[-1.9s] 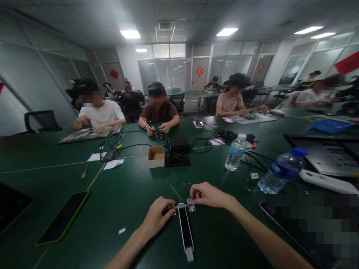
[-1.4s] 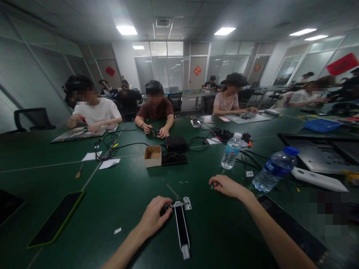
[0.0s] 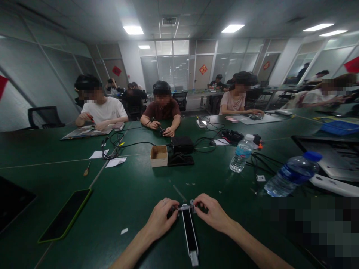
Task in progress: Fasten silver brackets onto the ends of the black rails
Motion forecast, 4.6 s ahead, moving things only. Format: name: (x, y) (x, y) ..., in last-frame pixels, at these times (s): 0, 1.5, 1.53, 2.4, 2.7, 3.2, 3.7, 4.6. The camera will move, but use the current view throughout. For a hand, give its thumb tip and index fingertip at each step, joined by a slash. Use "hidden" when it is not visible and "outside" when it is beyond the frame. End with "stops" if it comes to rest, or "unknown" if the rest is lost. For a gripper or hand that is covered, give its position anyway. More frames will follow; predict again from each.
left hand: (176, 210)/(180, 207) (177, 210)/(180, 208) (177, 210)/(180, 208) (177, 210)/(180, 207) (174, 208)/(178, 204) (187, 220)/(188, 217) (179, 213)/(183, 211) (177, 211)/(178, 210)
right hand: (196, 208)/(193, 207) (198, 204)/(193, 206) (198, 204)/(193, 205) (206, 196)/(200, 195) (221, 193)/(218, 192) (191, 214)/(191, 213) (194, 209)/(192, 209) (198, 209)/(193, 207)

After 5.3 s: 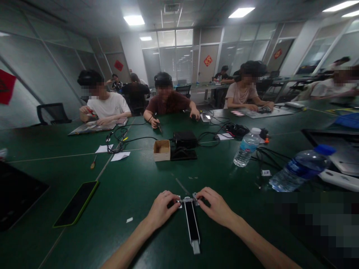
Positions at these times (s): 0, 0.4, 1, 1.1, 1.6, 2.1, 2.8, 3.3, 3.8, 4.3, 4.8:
small water bottle with white cap: (247, 148) (247, 148) (247, 148) (247, 148) (247, 148) (247, 148) (247, 148) (248, 147) (247, 142) (246, 136) (246, 136)
right hand: (200, 200)/(195, 200) (200, 201)/(196, 200) (200, 201)/(196, 200) (199, 202)/(196, 200) (199, 201)/(196, 200) (199, 201)/(196, 200) (200, 201)/(196, 200) (234, 157)/(257, 154) unknown

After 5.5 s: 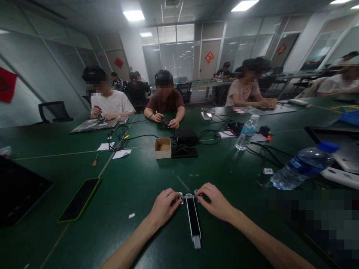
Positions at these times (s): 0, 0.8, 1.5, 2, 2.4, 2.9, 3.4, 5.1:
black rail with white frame: (193, 219) (193, 219) (193, 219) (193, 219) (192, 219) (194, 222) (250, 157) (244, 156)
silver bracket: (197, 195) (197, 195) (197, 195) (197, 195) (197, 196) (197, 193) (248, 152) hidden
silver bracket: (181, 197) (181, 197) (180, 197) (180, 199) (180, 198) (179, 198) (240, 154) (240, 154)
left hand: (180, 199)/(181, 197) (181, 199)/(181, 198) (180, 200)/(181, 197) (181, 201)/(181, 198) (180, 200)/(180, 197) (177, 200)/(180, 199) (178, 203)/(181, 200) (179, 206)/(182, 206)
right hand: (199, 197)/(196, 197) (200, 197)/(196, 197) (200, 197)/(196, 196) (200, 197)/(196, 196) (200, 196)/(198, 195) (186, 211)/(186, 195) (244, 159)/(250, 156) (239, 155)/(241, 154)

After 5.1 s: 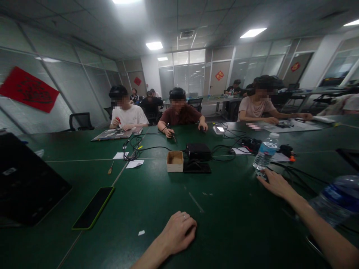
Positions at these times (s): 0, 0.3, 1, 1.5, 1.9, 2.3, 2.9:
black rail with white frame: (265, 176) (264, 176) (266, 177) (267, 177) (268, 178) (268, 179) (275, 177)
right hand: (258, 175)/(261, 173) (258, 176)/(260, 176) (259, 176)/(261, 174) (260, 176)/(262, 173) (261, 176)/(260, 175) (260, 177)/(259, 176) (267, 172)/(282, 176)

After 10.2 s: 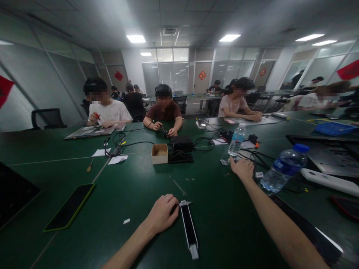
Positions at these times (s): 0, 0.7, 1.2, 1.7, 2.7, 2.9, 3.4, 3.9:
silver bracket: (224, 162) (224, 162) (224, 162) (223, 163) (216, 173) (215, 175) (195, 189) (195, 190)
right hand: (232, 158)/(245, 160) (233, 157)/(244, 159) (230, 159)/(235, 159) (222, 162)/(224, 157) (219, 169)/(218, 164) (213, 178)/(213, 169) (192, 193)/(191, 179) (230, 164)/(237, 163)

